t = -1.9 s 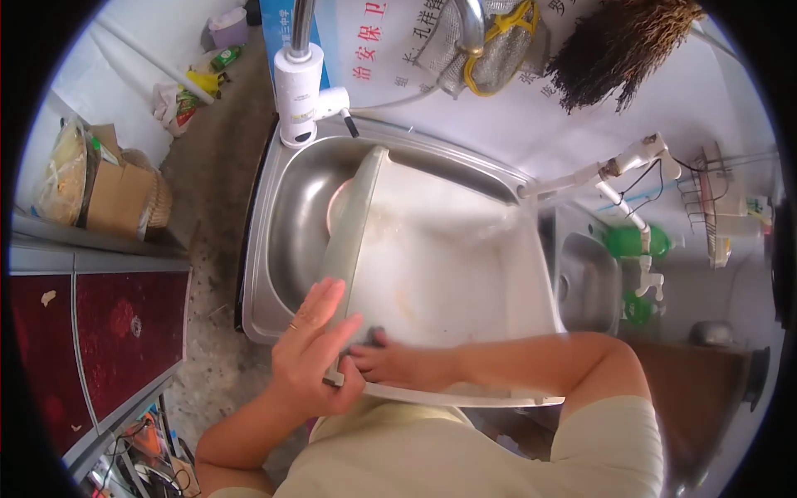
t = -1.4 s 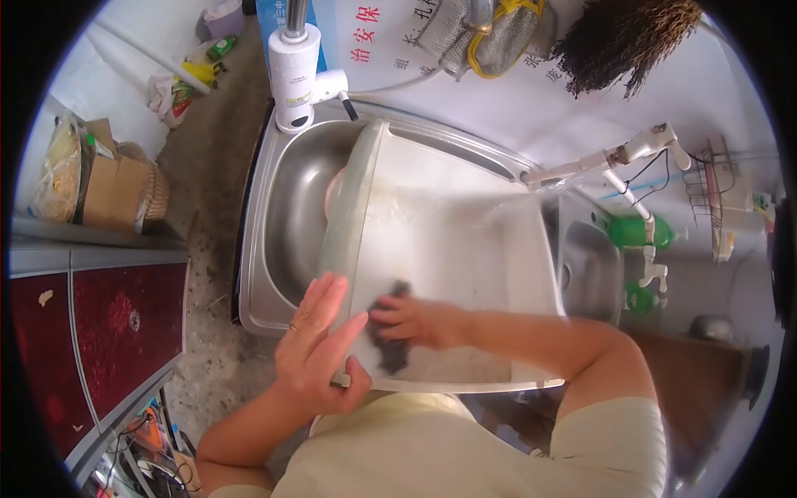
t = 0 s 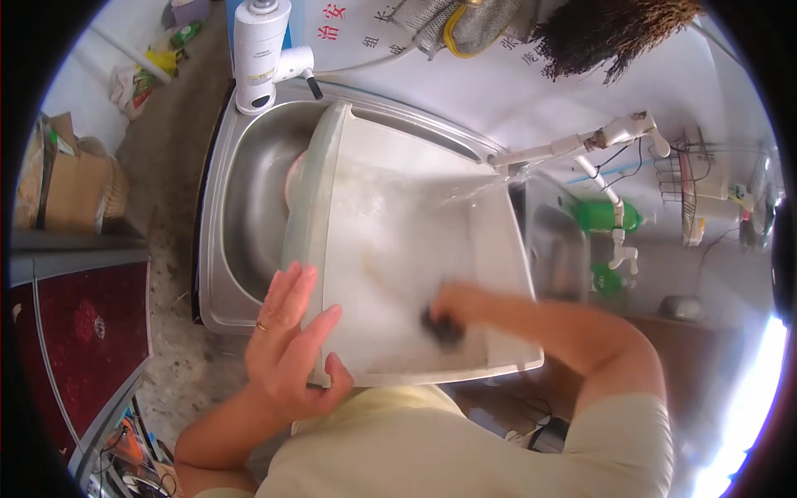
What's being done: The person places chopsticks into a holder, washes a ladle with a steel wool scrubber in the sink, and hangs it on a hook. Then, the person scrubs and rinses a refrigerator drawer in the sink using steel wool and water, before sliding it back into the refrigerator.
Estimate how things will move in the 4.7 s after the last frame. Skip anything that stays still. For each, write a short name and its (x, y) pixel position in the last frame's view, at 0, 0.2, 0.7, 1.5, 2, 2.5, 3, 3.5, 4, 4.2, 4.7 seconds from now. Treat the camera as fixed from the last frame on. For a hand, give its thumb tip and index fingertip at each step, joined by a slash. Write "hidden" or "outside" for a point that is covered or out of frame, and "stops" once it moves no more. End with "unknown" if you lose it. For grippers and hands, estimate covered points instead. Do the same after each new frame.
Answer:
white plastic refrigerator drawer: (408, 253) (405, 250) (403, 261) (419, 252) (433, 254) (430, 258) (436, 253) (439, 256) (436, 253) (435, 265) (446, 265)
steel wool scrubber: (441, 325) (453, 314) (478, 333) (392, 303) (326, 244) (388, 232) (330, 238) (377, 186) (383, 141) (452, 159) (418, 149)
right hand: (452, 323)/(440, 318) (463, 308)/(446, 305) (493, 348)/(486, 347) (418, 329)/(390, 297) (338, 277)/(327, 235) (410, 252)/(382, 236) (351, 266)/(328, 237) (387, 191)/(377, 178) (395, 150)/(392, 128) (461, 162)/(462, 148) (423, 149)/(427, 140)

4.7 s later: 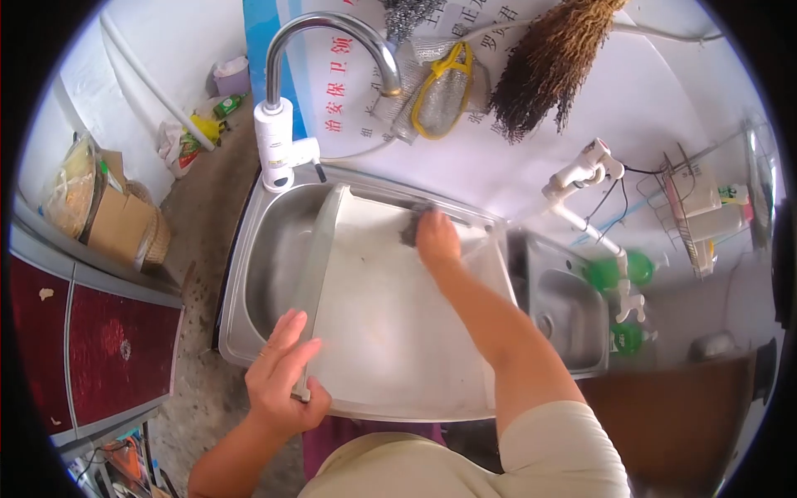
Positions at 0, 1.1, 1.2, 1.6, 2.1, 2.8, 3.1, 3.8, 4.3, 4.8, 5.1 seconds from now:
white plastic refrigerator drawer: (405, 311) (412, 312) (412, 313) (419, 322) (412, 317) (400, 309) (400, 296) (414, 299) (397, 298) (385, 299) (361, 303)
steel wool scrubber: (417, 225) (486, 287) (485, 270) (499, 314) (487, 286) (335, 322) (322, 348) (335, 265) (325, 208) (297, 400) (300, 262)
left hand: (304, 376)/(313, 342) (301, 377)/(310, 343) (301, 379)/(310, 345) (306, 377)/(311, 346) (312, 378)/(316, 346) (306, 376)/(309, 343) (308, 375)/(311, 343) (306, 378)/(295, 329) (307, 378)/(258, 303) (307, 373)/(238, 313) (306, 374)/(237, 326)
right hand: (421, 225)/(425, 217) (494, 289)/(499, 285) (484, 264)/(493, 264) (499, 311)/(514, 323) (485, 286)/(501, 276) (344, 345)/(337, 310) (336, 363)/(313, 339) (337, 273)/(332, 248) (328, 214)/(325, 205) (305, 381)/(275, 369) (299, 263)/(292, 260)

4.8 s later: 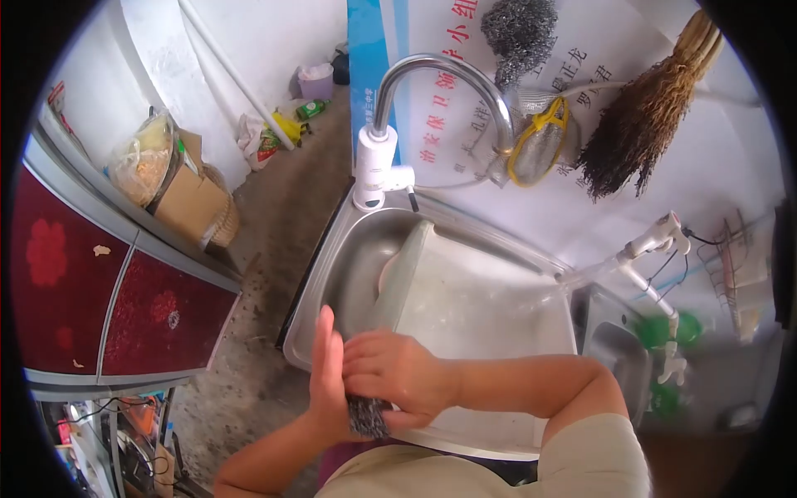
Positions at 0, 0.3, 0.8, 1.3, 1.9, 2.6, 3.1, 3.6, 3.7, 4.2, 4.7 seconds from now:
white plastic refrigerator drawer: (471, 339) (458, 342) (457, 353) (462, 354) (469, 345) (470, 350) (473, 352) (467, 356) (467, 355) stops
steel wool scrubber: (367, 413) (385, 285) (416, 286) (439, 288) (415, 308) (382, 336) (444, 340) (388, 407) (467, 435) (487, 397) (514, 379)
left hand: (382, 391)/(333, 330) (380, 391)/(333, 342) (373, 390)/(329, 335) (377, 389)/(360, 338) (374, 387)/(370, 341) (374, 386)/(372, 345) stops
right hand: (378, 397)/(353, 382) (384, 285)/(376, 280) (346, 341)/(353, 331) (452, 304)/(443, 278) (366, 384)/(360, 377) (377, 348)/(382, 333) (453, 349)/(453, 348) (412, 430)/(413, 429) (483, 447)/(480, 445) (502, 406)/(499, 404) (524, 343)/(523, 336)

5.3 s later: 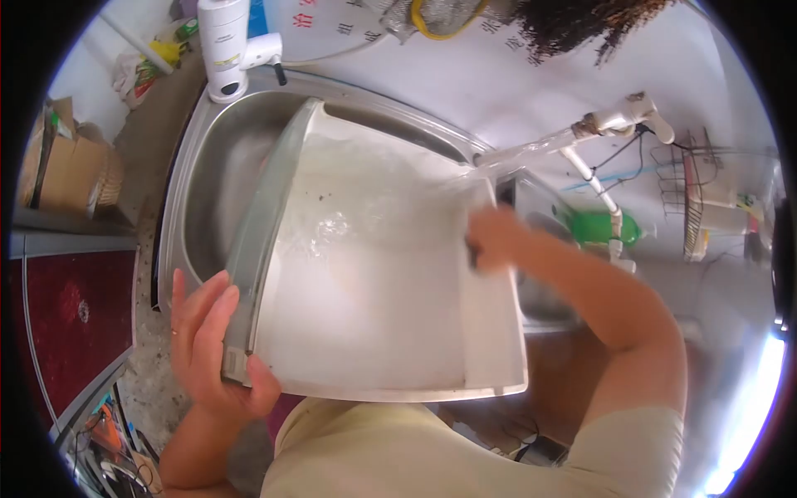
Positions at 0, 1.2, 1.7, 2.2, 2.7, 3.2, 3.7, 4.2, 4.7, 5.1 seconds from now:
white plastic refrigerator drawer: (377, 259) (375, 250) (373, 250) (382, 261) (394, 265) (394, 265) (394, 265) (372, 256) (397, 286) (398, 349)
steel wool scrubber: (472, 251) (338, 343) (326, 218) (364, 233) (416, 224) (416, 224) (401, 225) (384, 263) (455, 406) (576, 352)
left hand: (256, 355)/(228, 292) (263, 355)/(240, 291) (258, 354)/(233, 291) (255, 350)/(256, 300) (471, 193)/(463, 194) (432, 171)/(442, 169) (278, 204)/(272, 131) (286, 215)/(277, 158) (276, 221)/(244, 273) (295, 114)/(230, 225)
right hand: (490, 261)/(489, 251) (340, 344)/(333, 330) (322, 229)/(325, 213) (362, 238)/(367, 218) (524, 141)/(514, 137) (617, 159)/(686, 128) (387, 200)/(389, 178) (400, 283)/(381, 254) (447, 420)/(455, 386) (543, 355)/(570, 325)

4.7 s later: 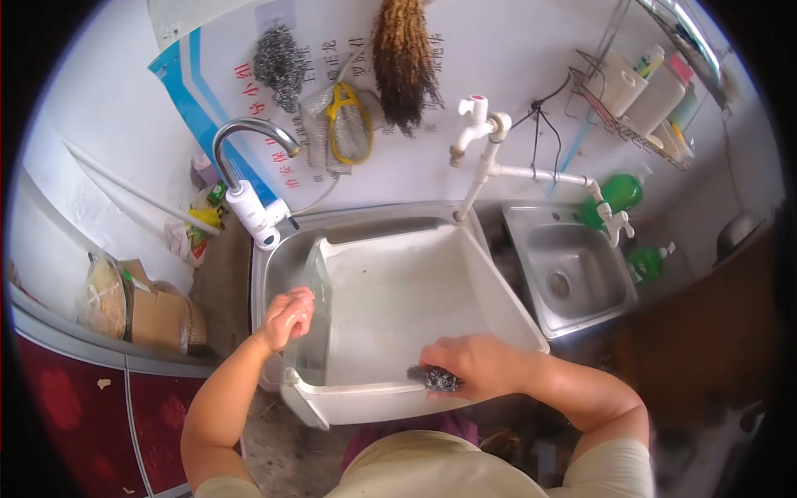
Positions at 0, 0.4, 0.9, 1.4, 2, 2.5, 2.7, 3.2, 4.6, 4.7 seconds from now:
white plastic refrigerator drawer: (405, 324) (402, 357) (437, 289) (443, 258) (420, 272) (388, 283) (381, 275) (391, 275) (398, 296) (394, 299)
steel wool scrubber: (435, 377) (484, 301) (538, 244) (535, 200) (499, 211) (487, 214) (487, 220) (497, 232) (393, 252) (370, 246)
left hand: (304, 296)/(297, 328) (291, 246)/(280, 297) (369, 153)/(370, 173) (359, 129)/(363, 155) (323, 164)/(341, 179) (302, 256)/(310, 200) (275, 290)/(278, 257) (295, 280)/(290, 249) (337, 191)/(348, 177) (337, 187)/(354, 180)
right hand: (434, 391)/(430, 363) (475, 317)/(473, 287) (509, 255)/(508, 231) (507, 206)/(494, 192) (477, 219)/(471, 207) (470, 220)/(471, 205) (472, 225)/(476, 209) (482, 236)/(487, 217) (393, 284)/(407, 250) (363, 248)/(364, 220)

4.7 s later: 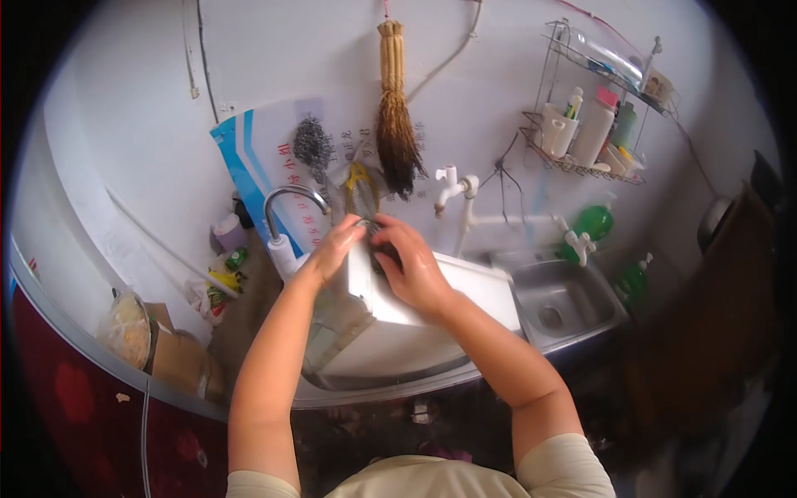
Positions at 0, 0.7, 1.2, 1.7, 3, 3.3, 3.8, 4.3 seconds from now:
white plastic refrigerator drawer: (401, 311) (404, 300) (400, 292) (403, 290) (407, 279) (392, 279) (401, 265) (394, 271)
steel wool scrubber: (384, 247) (354, 266) (422, 254) (420, 254) (507, 243) (475, 241) (452, 301) (445, 298)
left hand: (361, 226)/(371, 225) (333, 260)/(350, 256) (331, 259)/(339, 267) (331, 259)/(336, 267) (314, 243)/(326, 255) (347, 235)/(346, 222) (371, 236)/(375, 219) (372, 238)/(375, 220)
right hand: (379, 258)/(379, 240) (364, 268)/(354, 256) (428, 268)/(424, 252) (423, 266)/(417, 254) (513, 244)/(513, 240) (470, 247)/(481, 232) (453, 297)/(463, 292) (440, 298)/(457, 287)

